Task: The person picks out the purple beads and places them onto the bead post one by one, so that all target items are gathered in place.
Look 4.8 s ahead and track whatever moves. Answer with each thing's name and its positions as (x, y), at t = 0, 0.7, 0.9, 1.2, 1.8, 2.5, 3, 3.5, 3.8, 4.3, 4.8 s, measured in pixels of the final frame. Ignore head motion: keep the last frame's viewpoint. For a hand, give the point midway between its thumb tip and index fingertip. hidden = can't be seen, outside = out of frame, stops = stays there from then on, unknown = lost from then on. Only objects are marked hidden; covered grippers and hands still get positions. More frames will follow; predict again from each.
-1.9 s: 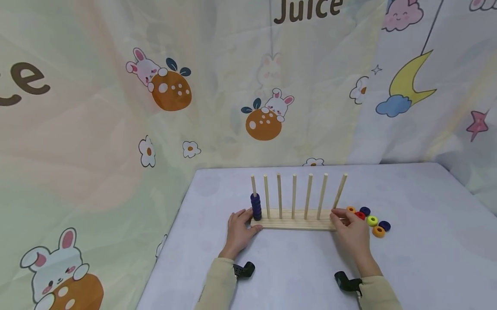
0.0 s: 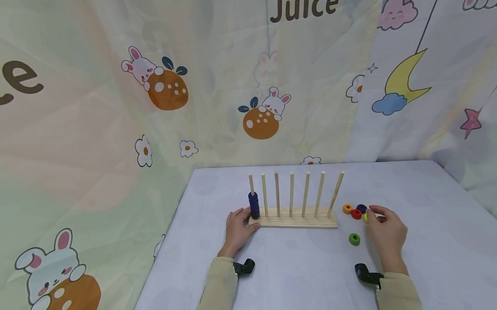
purple bead: (380, 222) (380, 222) (380, 222) (380, 222) (381, 222) (380, 213) (359, 211) (343, 213) (337, 216) (323, 219) (315, 220)
right hand: (375, 210) (393, 217) (393, 219) (393, 221) (388, 223) (387, 214) (364, 211) (346, 214) (339, 216) (325, 221) (316, 221)

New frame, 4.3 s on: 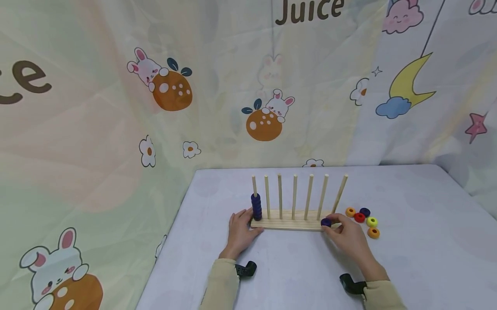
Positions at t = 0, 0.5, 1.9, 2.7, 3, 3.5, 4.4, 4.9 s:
purple bead: (326, 222) (318, 223) (295, 220) (287, 213) (284, 211) (278, 206) (268, 194) (262, 181)
right hand: (328, 224) (319, 224) (296, 222) (288, 217) (285, 214) (279, 209) (268, 195) (262, 182)

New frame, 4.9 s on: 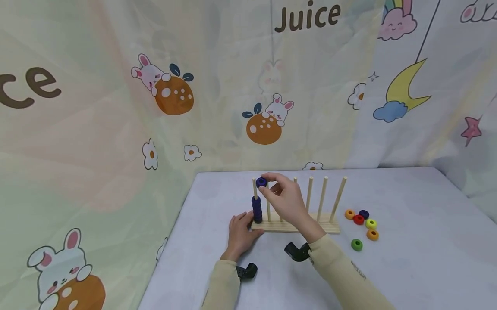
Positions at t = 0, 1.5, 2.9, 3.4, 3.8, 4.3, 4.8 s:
purple bead: (262, 183) (254, 176) (254, 180) (254, 181) (256, 194) stops
right hand: (262, 183) (255, 176) (254, 181) (255, 181) (255, 181) (257, 178) (265, 192)

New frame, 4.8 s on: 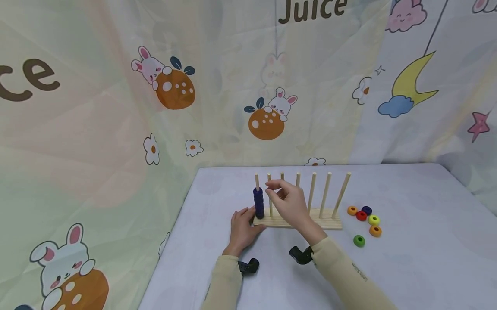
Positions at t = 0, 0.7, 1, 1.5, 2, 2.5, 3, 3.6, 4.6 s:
right hand: (268, 188) (283, 203) (291, 207) (304, 211) (318, 210) (334, 208) (357, 205) (373, 205) (377, 209)

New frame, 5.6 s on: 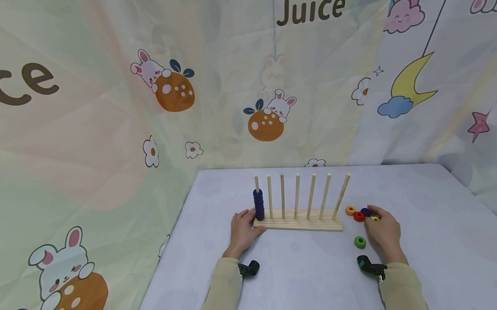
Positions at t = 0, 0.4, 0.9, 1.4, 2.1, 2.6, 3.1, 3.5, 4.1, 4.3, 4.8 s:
purple bead: (366, 212) (366, 211) (365, 211) (370, 208) (356, 203) (346, 206) (345, 208) (340, 213) (327, 216) (321, 219) (307, 226)
right hand: (373, 214) (372, 213) (372, 213) (376, 210) (360, 205) (348, 207) (346, 209) (341, 214) (327, 218) (321, 221) (308, 228)

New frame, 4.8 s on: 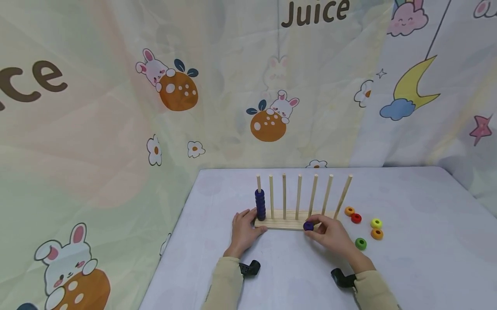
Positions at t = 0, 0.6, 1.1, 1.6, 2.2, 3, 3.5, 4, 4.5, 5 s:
purple bead: (308, 226) (312, 217) (304, 216) (294, 207) (289, 200) (286, 188) (282, 180) (271, 175) (262, 174) (259, 174)
right hand: (309, 229) (312, 220) (304, 219) (294, 209) (290, 202) (287, 191) (283, 183) (272, 176) (263, 175) (260, 174)

